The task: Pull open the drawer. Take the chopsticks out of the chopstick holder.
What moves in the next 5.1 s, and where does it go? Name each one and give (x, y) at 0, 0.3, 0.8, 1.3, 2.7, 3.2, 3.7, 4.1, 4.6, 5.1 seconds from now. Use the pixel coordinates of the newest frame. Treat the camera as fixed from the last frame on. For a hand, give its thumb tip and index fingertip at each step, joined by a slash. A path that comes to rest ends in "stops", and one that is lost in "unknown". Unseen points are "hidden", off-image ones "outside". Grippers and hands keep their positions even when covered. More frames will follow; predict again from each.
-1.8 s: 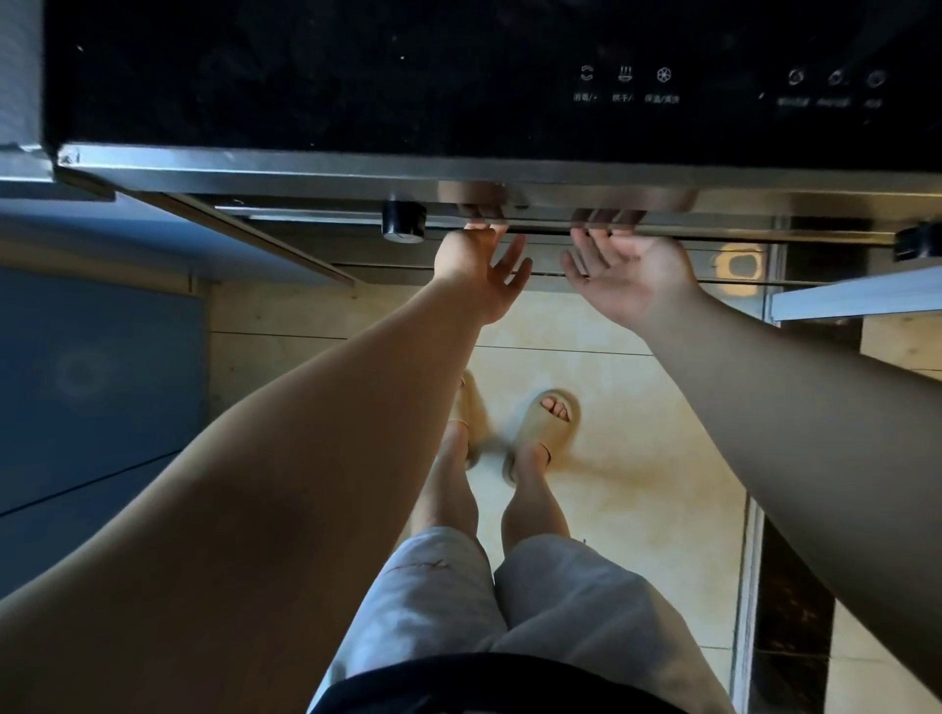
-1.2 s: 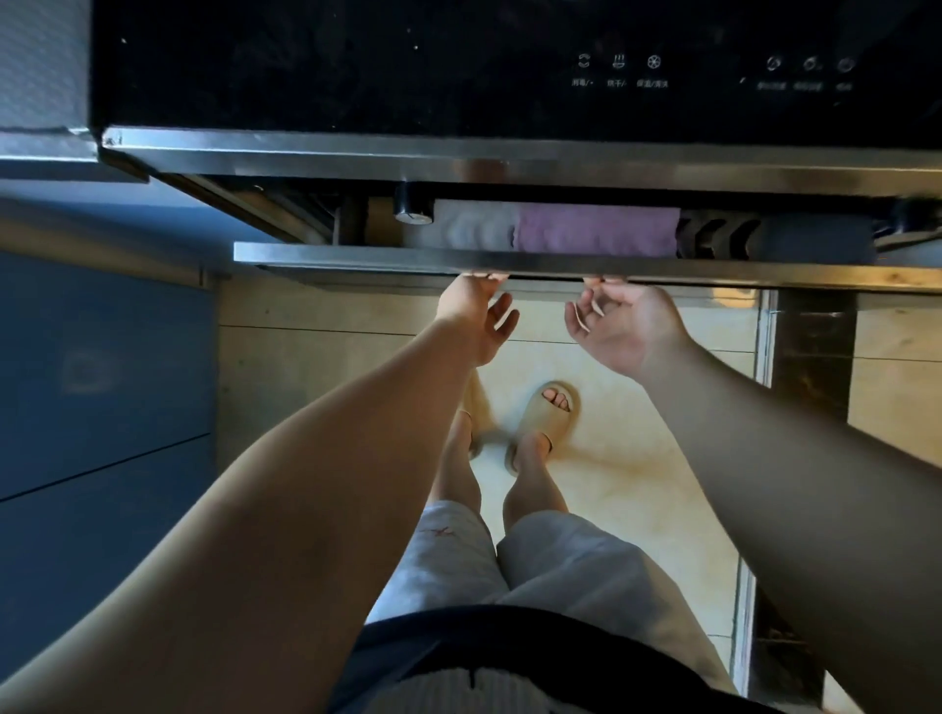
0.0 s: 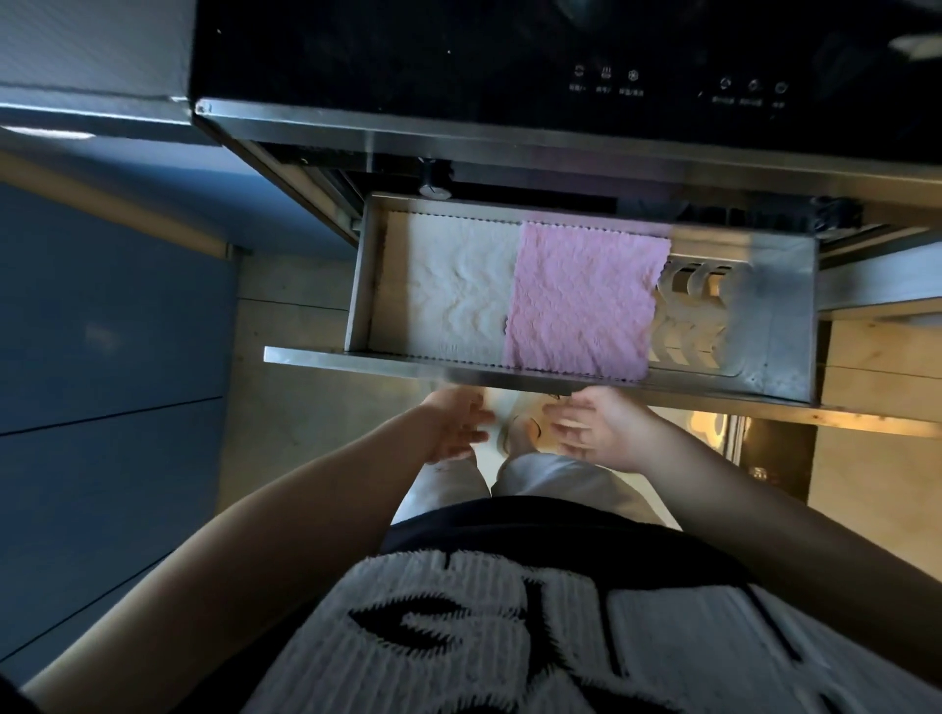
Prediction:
stainless steel drawer: (589, 312) (561, 308) stops
left hand: (477, 398)/(490, 402) (449, 398)/(444, 386) (270, 448)/(197, 415) outside outside outside outside outside outside outside
right hand: (570, 402)/(545, 407) (528, 351)/(519, 340) (309, 391)/(255, 304) outside outside outside outside outside outside outside

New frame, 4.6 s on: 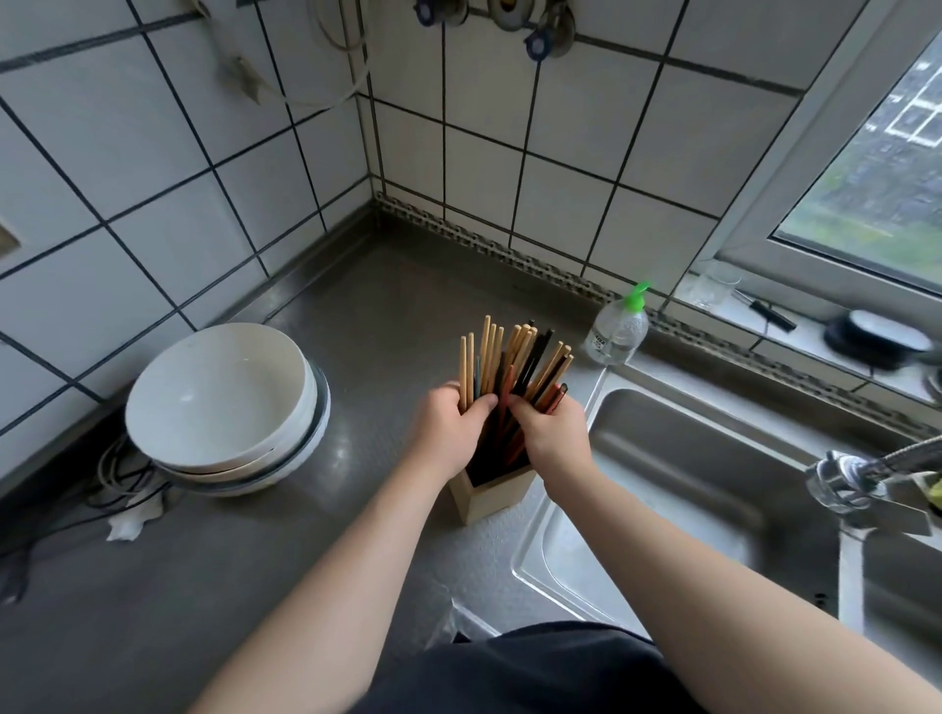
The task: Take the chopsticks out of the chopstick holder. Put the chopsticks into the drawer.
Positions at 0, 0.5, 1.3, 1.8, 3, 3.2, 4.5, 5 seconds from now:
bunch of wooden and teal chopsticks: (477, 380) (456, 375) (469, 305) (672, 255) hidden hidden hidden outside
bunch of black, red and wooden chopsticks: (537, 390) (553, 392) (712, 322) (928, 358) hidden hidden hidden hidden
left hand: (492, 389)/(489, 395) (466, 379)/(473, 376) (471, 291)/(489, 279) (670, 256)/(710, 245) unknown
right hand: (514, 395)/(505, 392) (544, 376)/(525, 381) (714, 283)/(697, 272) (926, 324)/(912, 305) unknown

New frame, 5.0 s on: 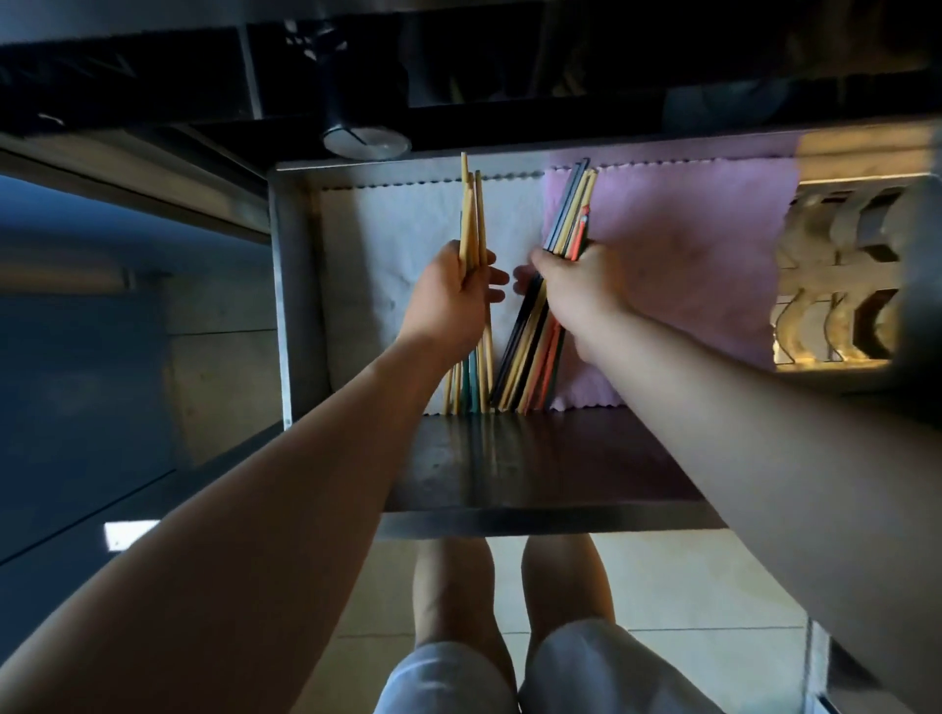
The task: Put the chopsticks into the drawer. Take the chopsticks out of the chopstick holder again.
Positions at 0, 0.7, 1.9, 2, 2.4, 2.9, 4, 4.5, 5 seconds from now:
bunch of wooden and teal chopsticks: (473, 287) (425, 320) stops
bunch of black, red and wooden chopsticks: (548, 287) (493, 314) stops
left hand: (477, 268)/(487, 262) (461, 350)/(435, 316) unknown
right hand: (534, 249)/(529, 262) (540, 310)/(549, 299) unknown

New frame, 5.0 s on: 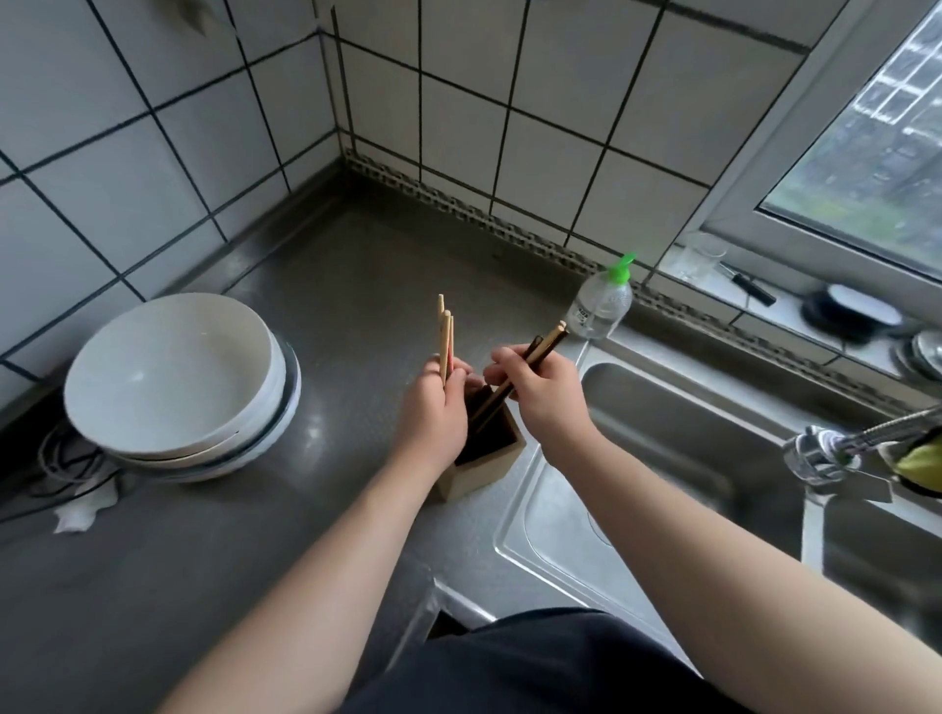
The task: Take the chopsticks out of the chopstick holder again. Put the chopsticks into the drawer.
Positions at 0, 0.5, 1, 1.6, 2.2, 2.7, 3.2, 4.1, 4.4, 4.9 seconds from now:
small bunch of wooden and red chopsticks: (446, 361) (414, 342) (483, 309) outside hidden hidden hidden outside outside outside
small bunch of black and wooden chopsticks: (518, 375) (553, 370) (739, 372) outside hidden hidden hidden outside outside outside
left hand: (456, 369)/(469, 377) (427, 339)/(448, 336) (503, 296)/(533, 285) outside unknown
right hand: (503, 351)/(493, 361) (570, 327)/(542, 323) (794, 322)/(751, 300) outside unknown

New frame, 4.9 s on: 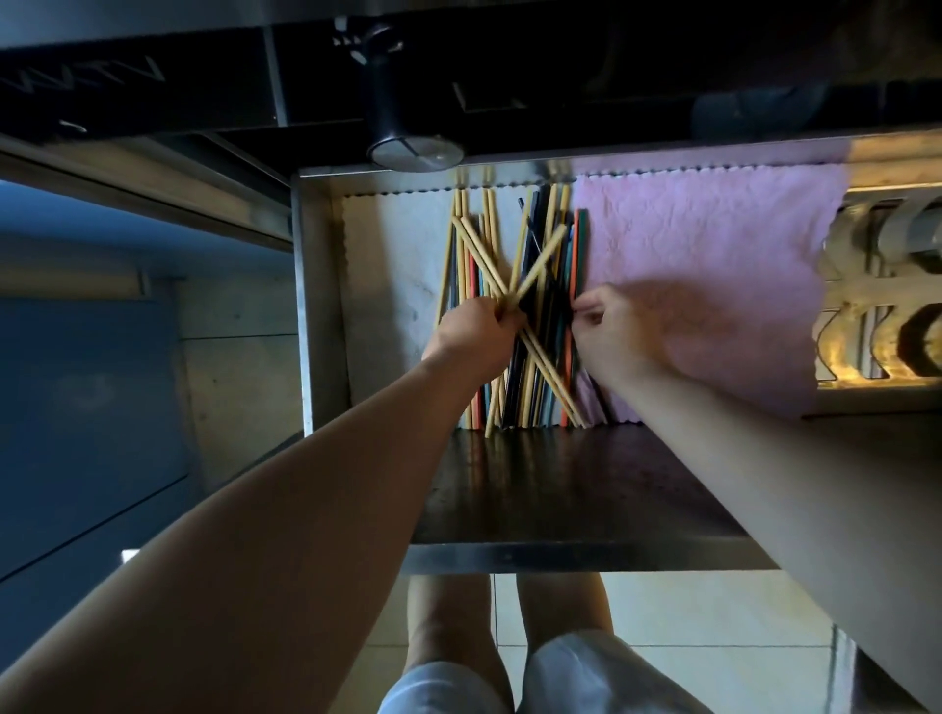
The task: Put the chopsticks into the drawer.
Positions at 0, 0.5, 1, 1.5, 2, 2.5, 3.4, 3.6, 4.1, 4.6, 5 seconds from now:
bunch of light wooden chopsticks: hidden (459, 300) (441, 297) (416, 297) (442, 305) (447, 303) (447, 305) (445, 309) (404, 309) (418, 309) (485, 306)
bunch of light wooden chopsticks: hidden (523, 322) (510, 318) (531, 299) (561, 302) (530, 308) (511, 295) (515, 295) (514, 306) (520, 300) (605, 288)
left hand: (517, 306)/(503, 331) (453, 315)/(444, 309) (449, 308)/(449, 312) (428, 325)/(420, 316) (447, 314)/(449, 319) (460, 327)/(450, 323) (471, 333)/(459, 344) (463, 331)/(461, 344) (415, 325)/(420, 330) (432, 320)/(437, 332) (497, 324)/(505, 329)
right hand: (584, 314)/(571, 305) (526, 313)/(529, 307) (525, 321)/(520, 303) (527, 303)/(541, 289) (544, 307)/(546, 316) (508, 311)/(514, 315) (491, 311)/(510, 306) (498, 298)/(510, 311) (480, 304)/(502, 309) (505, 298)/(509, 316) (577, 273)/(574, 303)

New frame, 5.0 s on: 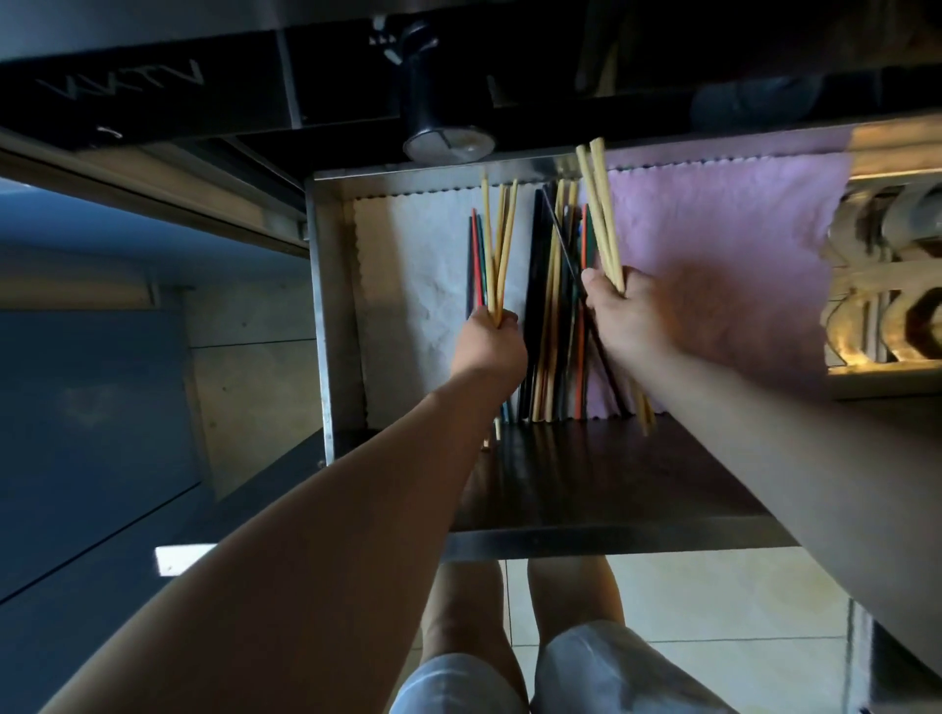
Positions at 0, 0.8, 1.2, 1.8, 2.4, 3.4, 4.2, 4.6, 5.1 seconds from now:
bunch of light wooden chopsticks: (496, 302) (552, 298) (514, 298) (467, 310) (546, 307) (554, 297) (470, 293) (519, 288) (540, 285)
bunch of light wooden chopsticks: (615, 280) (638, 288) (596, 293) (556, 294) (629, 284) (661, 283) (655, 284) (662, 282) (662, 280)
bunch of dark and red chopsticks: hidden hidden hidden hidden hidden (555, 305) (555, 305) (557, 303) (574, 302)
left hand: (509, 319)/(517, 324) (563, 321)/(552, 330) (519, 309)/(521, 323) (476, 327)/(484, 329) (567, 321)/(564, 329) (559, 308)/(555, 319) (470, 307)/(469, 323) (525, 297)/(527, 318) (555, 292)/(563, 314)
right hand: (587, 266)/(584, 295) (603, 288)/(608, 309) (570, 291)/(577, 300) (543, 297)/(559, 298) (601, 268)/(603, 303) (627, 270)/(647, 306) (627, 271)/(615, 312) (631, 270)/(620, 311) (631, 267)/(622, 307)

